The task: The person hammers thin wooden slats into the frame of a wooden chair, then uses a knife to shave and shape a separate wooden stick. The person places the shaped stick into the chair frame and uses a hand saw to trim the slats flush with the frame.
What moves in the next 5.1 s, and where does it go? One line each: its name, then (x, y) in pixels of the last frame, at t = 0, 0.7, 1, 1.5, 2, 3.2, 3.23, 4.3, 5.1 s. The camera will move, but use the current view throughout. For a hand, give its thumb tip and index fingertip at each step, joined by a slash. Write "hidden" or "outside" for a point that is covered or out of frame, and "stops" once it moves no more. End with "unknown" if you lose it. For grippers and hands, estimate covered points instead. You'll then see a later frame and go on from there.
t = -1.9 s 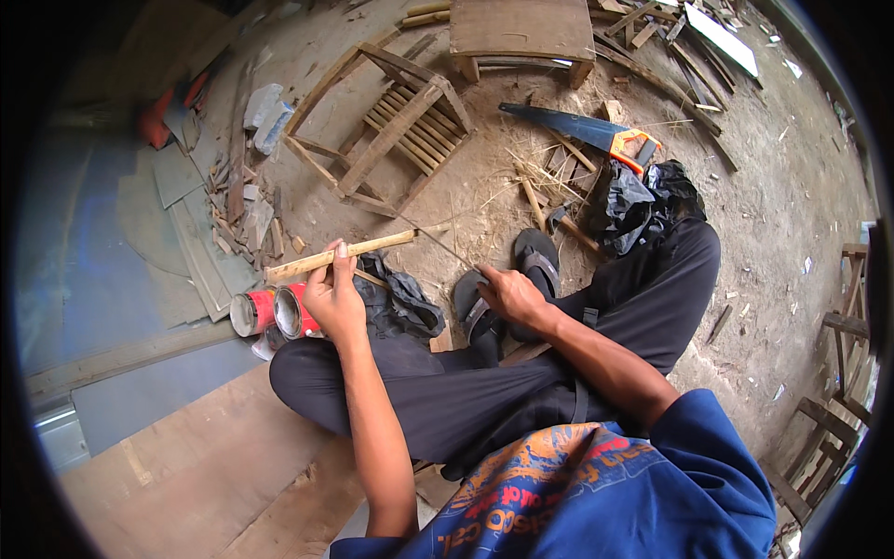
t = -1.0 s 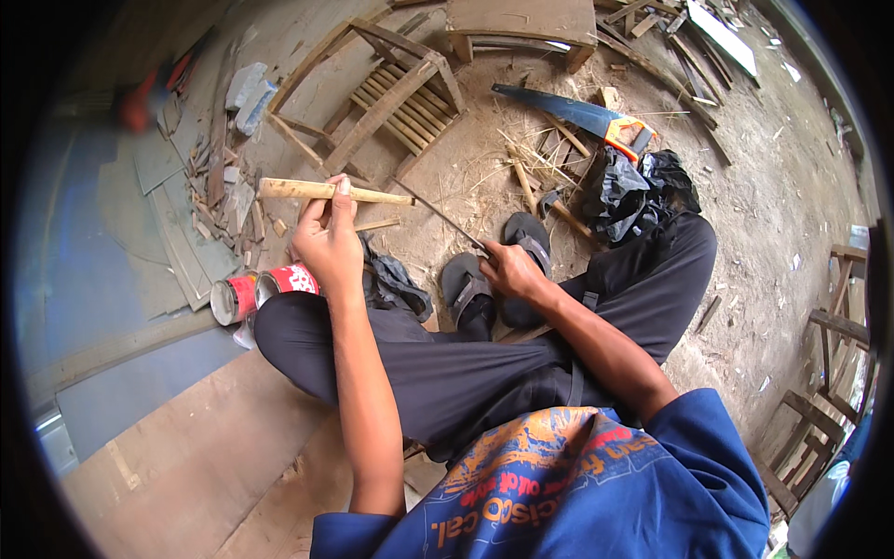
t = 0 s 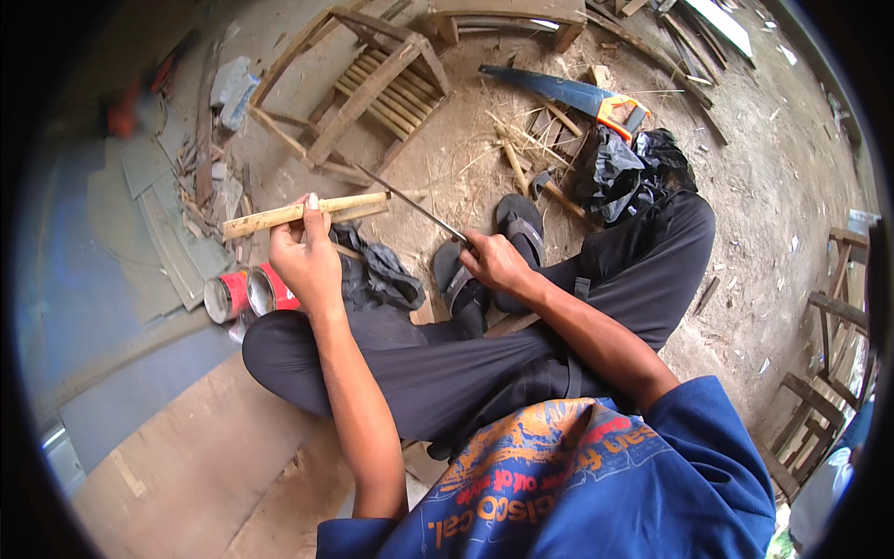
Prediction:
long bamboo slat: (310, 211) (323, 217) (311, 218) (325, 228) (325, 225) (322, 221) (320, 223) (323, 214) (322, 212)
long knife with wooden handle: (426, 212) (459, 219) (454, 222) (408, 235) (414, 224) (448, 217) (445, 218) (407, 229) (411, 224)
left hand: (311, 202)/(311, 199) (303, 208)/(305, 207) (294, 211)/(296, 203) (299, 228)/(303, 222) (300, 225)/(303, 217) (303, 218)/(305, 209) (301, 217)/(303, 207) (305, 207)/(304, 204) (306, 210)/(302, 207)
right hand: (464, 256)/(467, 243) (482, 252)/(486, 247) (475, 256)/(480, 249) (446, 267)/(452, 256) (449, 263)/(455, 252) (470, 252)/(476, 247) (469, 252)/(475, 248) (437, 266)/(445, 260) (451, 262)/(458, 254)

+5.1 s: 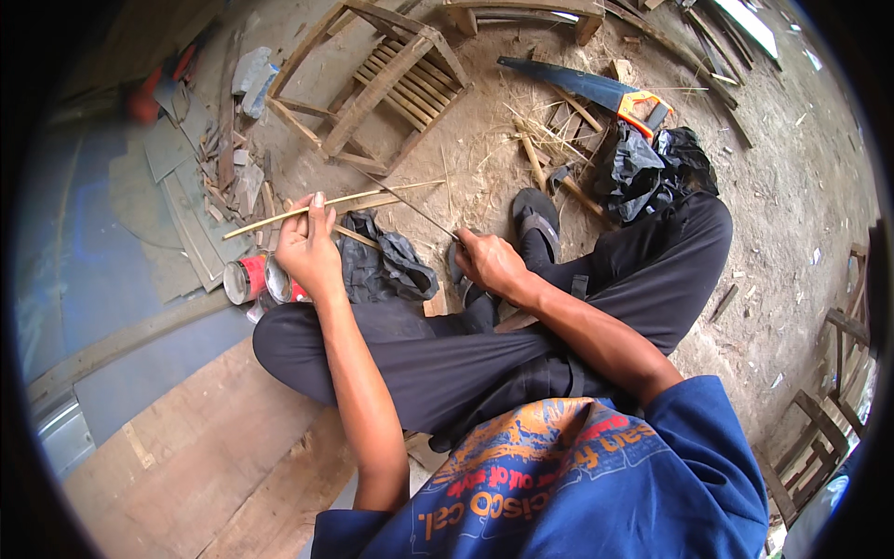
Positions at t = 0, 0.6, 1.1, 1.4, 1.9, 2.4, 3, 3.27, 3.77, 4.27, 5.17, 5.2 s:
long knife with wooden handle: (423, 214) (419, 214) (408, 213) (413, 212) (435, 210) (450, 205) (462, 208) (434, 213) (437, 206) (461, 208) (449, 219) (445, 223)
right hand: (462, 252)/(470, 244) (453, 254)/(460, 246) (442, 253)/(448, 242) (453, 249)/(460, 239) (466, 248)/(476, 236) (477, 244)/(485, 239) (479, 244)/(486, 238) (463, 246)/(470, 236) (470, 247)/(480, 237) (479, 244)/(489, 240) (466, 258)/(475, 252) (467, 258)/(475, 253)

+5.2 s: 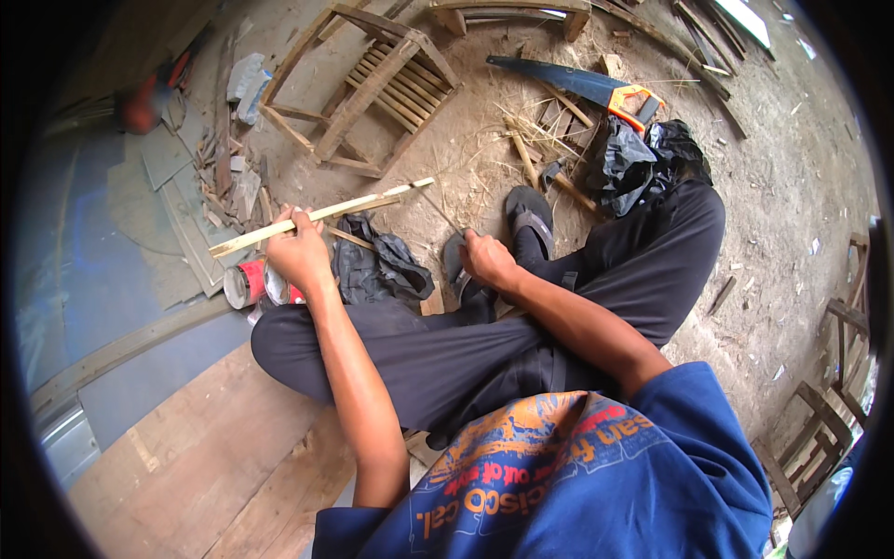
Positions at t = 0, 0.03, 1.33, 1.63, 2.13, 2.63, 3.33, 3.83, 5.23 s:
long bamboo slat: (321, 214) (323, 215) (321, 200) (325, 201) (325, 200) (333, 203) (339, 204) (337, 199) (326, 188)
long knife with wooden handle: (443, 214) (438, 218) (435, 208) (421, 204) (410, 206) (411, 202) (393, 204) (417, 204) (449, 204)
left hand: (299, 208)/(294, 204) (298, 209)/(294, 205) (295, 201)/(295, 195) (304, 200)/(302, 197) (306, 199)/(302, 196) (323, 202)/(319, 197) (338, 200)/(338, 196) (335, 192)/(333, 187) (310, 189)/(308, 187)
right hand: (460, 251)/(469, 246) (461, 252)/(469, 247) (453, 242)/(463, 236) (450, 241)/(458, 234) (450, 241)/(456, 232) (446, 239)/(455, 231) (437, 245)/(441, 231) (449, 241)/(456, 230) (470, 238)/(477, 234)

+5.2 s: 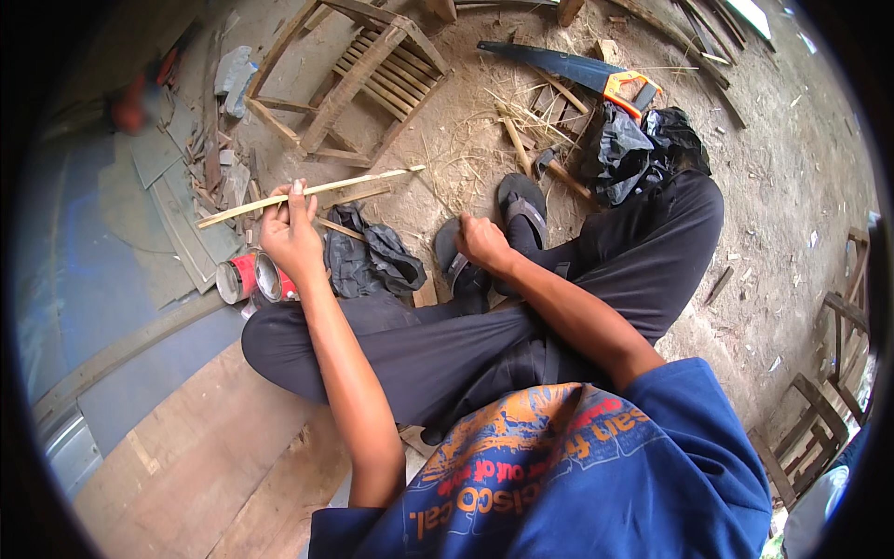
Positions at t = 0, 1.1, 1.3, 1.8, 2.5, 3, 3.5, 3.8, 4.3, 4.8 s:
long bamboo slat: (311, 190) (317, 203) (319, 198) (318, 195) (312, 197) (327, 197) (326, 197) (324, 202) (318, 201) (320, 215)
left hand: (295, 192)/(294, 189) (299, 203)/(300, 193) (303, 195)/(304, 186) (297, 194)/(296, 186) (292, 198)/(292, 188) (328, 193)/(339, 186) (295, 192)/(321, 198) (292, 200)/(321, 199) (291, 197)/(314, 190) (315, 208)/(333, 203)

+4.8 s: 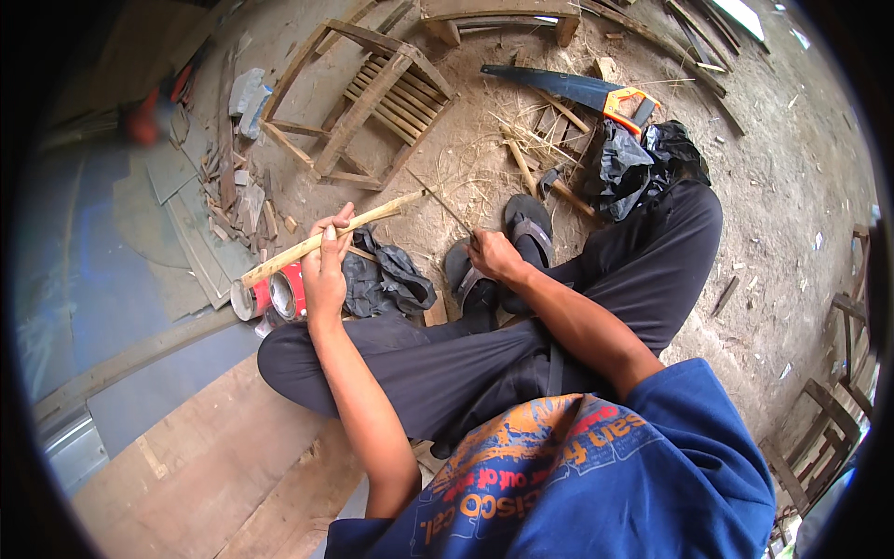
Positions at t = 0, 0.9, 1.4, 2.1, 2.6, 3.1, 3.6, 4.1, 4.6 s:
long bamboo slat: (332, 233) (316, 202) (322, 197) (292, 160) (274, 72) (525, 163) (483, 158) (410, 146) (398, 145)
long knife with wooden handle: (448, 208) (532, 166) (577, 137) (651, 176) (627, 184) (627, 184) (627, 184) hidden hidden
wooden chair frame with slats: (363, 105) (363, 105) (363, 105) (363, 105) (363, 105) (363, 105) (348, 110) (369, 127) (369, 127)
left hand: (328, 226)/(344, 222) (251, 252)/(262, 237) (258, 245)/(272, 230) (242, 201)/(249, 179) (196, 79)/(213, 63) (349, 149)/(332, 128) (394, 149)/(381, 158) (331, 214)/(330, 208) (331, 223)/(332, 223)
right hand: (466, 247)/(479, 245) (524, 199)/(539, 203) (567, 160)/(565, 174) (635, 202)/(642, 210) (479, 50)/(487, 15) (614, 217)/(626, 232) (571, 193)/(576, 190) (485, 148)/(483, 138) (471, 140)/(466, 122)

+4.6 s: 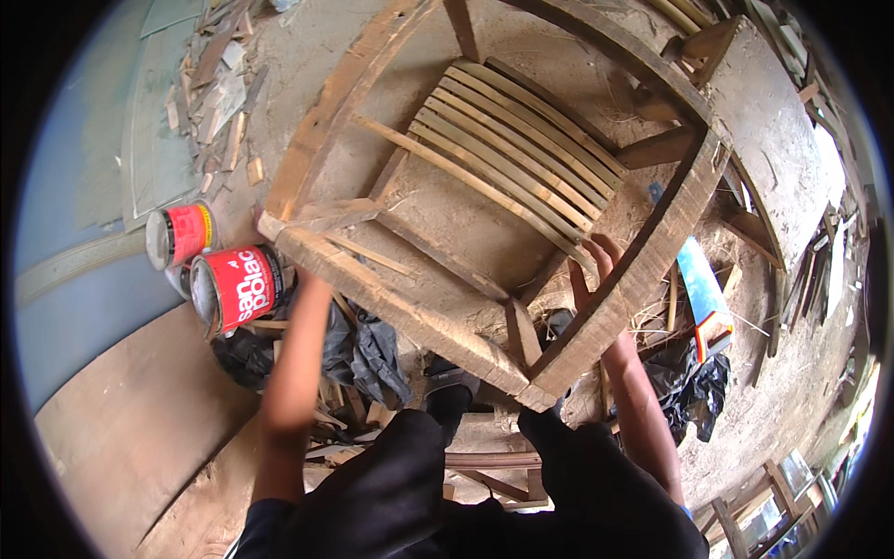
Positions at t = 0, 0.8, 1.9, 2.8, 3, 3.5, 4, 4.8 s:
left hand: (313, 215)/(315, 209) (380, 137)/(388, 139) (383, 132)/(385, 131) (392, 132)/(391, 129) (388, 133)/(385, 130) (385, 131)/(383, 128) (394, 131)/(389, 137) (402, 142)/(407, 129)
right hand: (575, 266)/(589, 243) (594, 291)/(598, 275) (579, 260)/(581, 254) (579, 260)/(575, 259) (579, 258)/(573, 258) (578, 257)/(573, 255) (580, 257)/(577, 263) (581, 256)/(578, 263)

